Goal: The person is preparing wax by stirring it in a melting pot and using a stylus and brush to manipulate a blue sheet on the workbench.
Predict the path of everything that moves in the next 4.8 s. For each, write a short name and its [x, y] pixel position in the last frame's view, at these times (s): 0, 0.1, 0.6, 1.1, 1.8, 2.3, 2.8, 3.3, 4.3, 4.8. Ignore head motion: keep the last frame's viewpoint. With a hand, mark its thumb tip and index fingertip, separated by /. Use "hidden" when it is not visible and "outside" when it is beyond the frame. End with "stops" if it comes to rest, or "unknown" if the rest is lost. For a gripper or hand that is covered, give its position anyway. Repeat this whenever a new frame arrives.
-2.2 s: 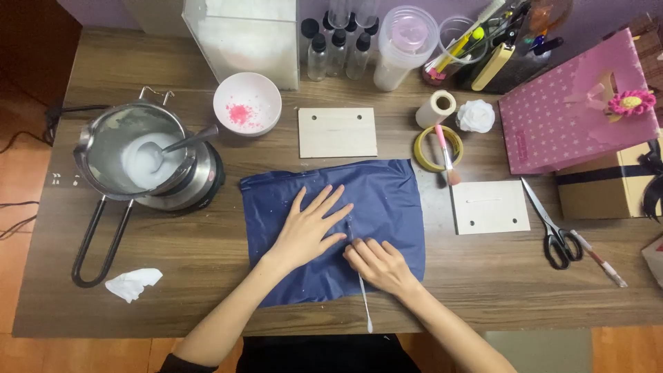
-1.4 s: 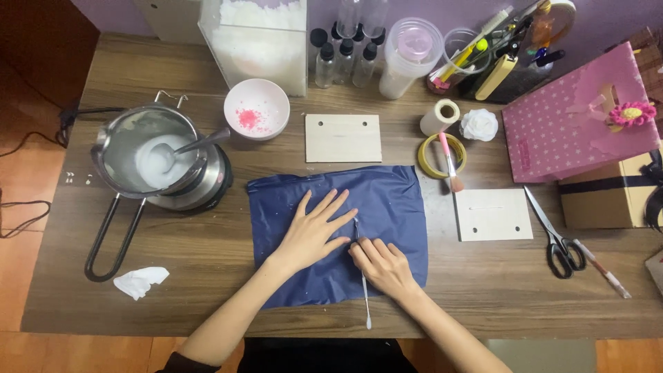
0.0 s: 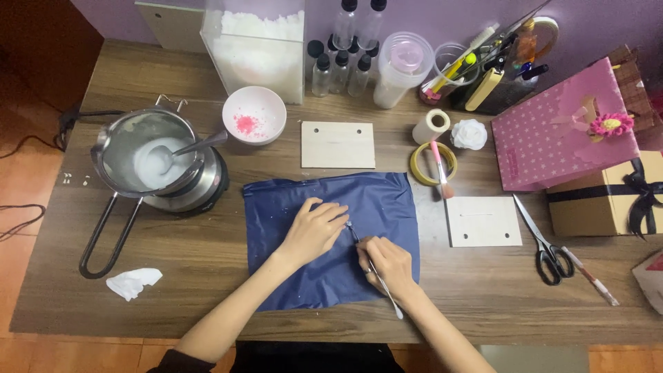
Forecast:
thin metal spatula stylus: [374, 270] [374, 269] [374, 269] [375, 267] [371, 266] [379, 262] [385, 253] [367, 232] [360, 241] [360, 241]
left hand: [344, 225]/[348, 220] [344, 225]/[348, 221] [344, 225]/[349, 220] [345, 225]/[348, 219] [345, 220]/[347, 220] [170, 173]/[184, 174] [133, 151]/[146, 140] [321, 277]/[320, 244] [165, 215]/[147, 209] [164, 216]/[143, 209]
right hand: [360, 251]/[361, 252] [360, 250]/[360, 252] [359, 250]/[359, 252] [361, 245]/[359, 248] [358, 245]/[357, 248] [365, 259]/[358, 245] [364, 242]/[361, 241] [354, 223]/[328, 209] [206, 214]/[218, 159] [214, 209]/[221, 151]

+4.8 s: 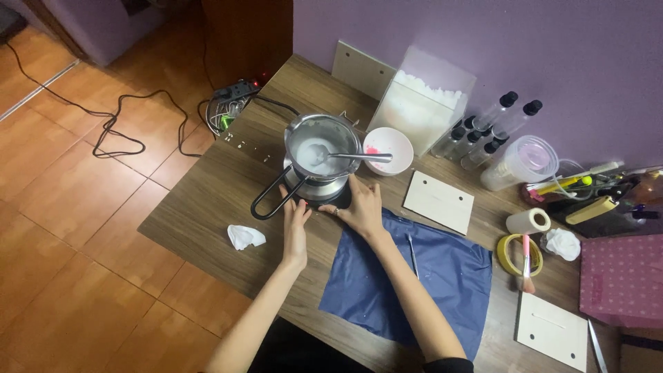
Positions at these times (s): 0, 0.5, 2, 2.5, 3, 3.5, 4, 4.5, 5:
left hand: [302, 199]/[280, 186] [304, 197]/[281, 183] [305, 183]/[279, 169] [280, 175]/[278, 172] [280, 173]/[278, 169] [281, 175]/[277, 170] [282, 173]/[276, 168] [294, 166]/[279, 150] [294, 170]/[283, 156]
right hand: [322, 211]/[348, 168] [323, 215]/[348, 167] [366, 150]/[362, 145] [352, 180]/[358, 163] [354, 166]/[353, 168] [355, 163]/[353, 171] [357, 173]/[358, 154] [362, 174]/[371, 184] [360, 169]/[371, 183]

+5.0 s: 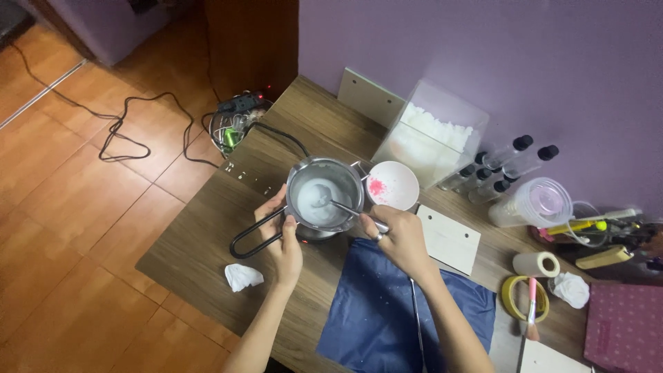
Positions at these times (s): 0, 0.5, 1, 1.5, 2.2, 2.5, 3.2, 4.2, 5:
thin metal spatula stylus: [417, 321] [414, 325] [422, 320] [440, 331] [348, 184] [344, 196] [337, 207] [332, 208] [332, 200]
left hand: [291, 216]/[280, 203] [302, 233]/[269, 212] [300, 249]/[295, 246] [307, 246]/[286, 232] [294, 227]/[281, 213] stops
right hand: [360, 216]/[371, 228] [414, 319]/[426, 323] [413, 331]/[429, 334] [442, 332]/[433, 318] [335, 181]/[336, 180] [329, 190]/[332, 190] [320, 198]/[324, 198] [323, 197]/[322, 200] [321, 196]/[321, 194]

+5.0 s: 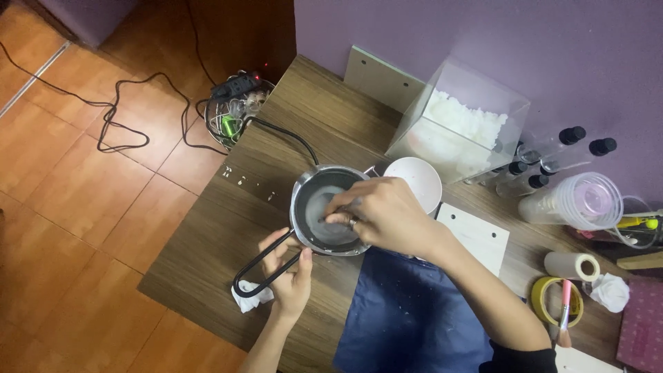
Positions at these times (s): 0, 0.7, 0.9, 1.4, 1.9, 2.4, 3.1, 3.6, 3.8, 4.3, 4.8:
thin metal spatula stylus: [342, 208] [335, 197] [333, 197] [336, 211] [336, 227] [337, 231] [337, 235] [337, 238] stops
right hand: [329, 219]/[329, 216] [329, 206]/[324, 200] [332, 203]/[326, 200] [359, 224]/[334, 218] [368, 244]/[335, 230] [355, 246]/[333, 233] [365, 249]/[336, 239] [339, 244]/[339, 248] [341, 246]/[339, 250] [349, 248]/[343, 253] [352, 250]/[343, 253]

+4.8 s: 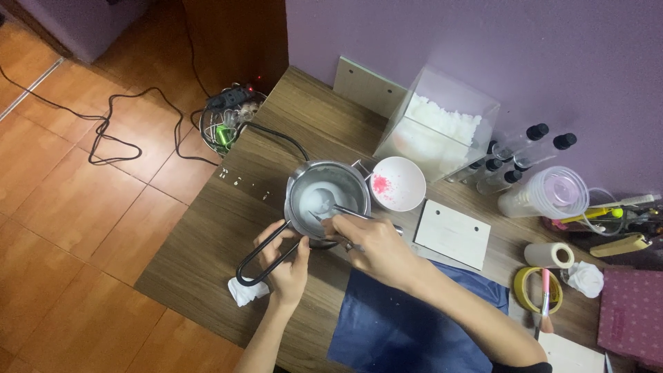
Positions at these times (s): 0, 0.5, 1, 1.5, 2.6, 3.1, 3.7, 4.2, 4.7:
thin metal spatula stylus: [331, 228] [335, 232] [369, 238] [479, 296] [497, 264] [537, 275] [612, 318] outside [536, 352]
left hand: [304, 237]/[282, 221] [305, 237]/[283, 222] [303, 235]/[280, 220] [378, 308]/[386, 300] [415, 280]/[415, 279] [400, 264]/[401, 271] [389, 304]/[387, 289] [392, 301]/[389, 303] [406, 301]/[404, 304]
right hand: [344, 235]/[336, 238] [342, 238]/[340, 241] [356, 229]/[349, 229] [483, 283]/[470, 279] [480, 260]/[473, 258] [533, 266]/[518, 266] [630, 315]/[572, 302] outside [525, 339]/[522, 346]

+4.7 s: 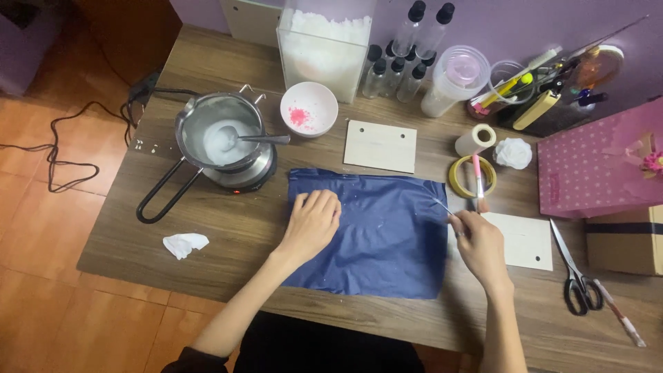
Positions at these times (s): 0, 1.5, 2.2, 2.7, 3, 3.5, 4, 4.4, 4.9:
thin metal spatula stylus: [458, 221] [370, 201] [440, 251] stops
pink-handled brush: [479, 184] [479, 184] [479, 183] [411, 226] [327, 233] [311, 235] [318, 244] [335, 269] [339, 245]
left hand: [336, 212]/[334, 215] [359, 279]/[365, 243] [374, 297]/[376, 267] [380, 331]/[381, 276] [379, 336]/[381, 277] [378, 336]/[380, 277] [337, 314]/[344, 304] [303, 281]/[306, 281] [316, 296]/[320, 284]
right hand: [452, 216]/[454, 224] [342, 199]/[354, 200] [482, 198]/[487, 195] [410, 227]/[409, 232] [321, 236]/[324, 239] [317, 232]/[314, 243] [316, 244]/[318, 249] [328, 274]/[334, 275] [333, 246]/[341, 252]

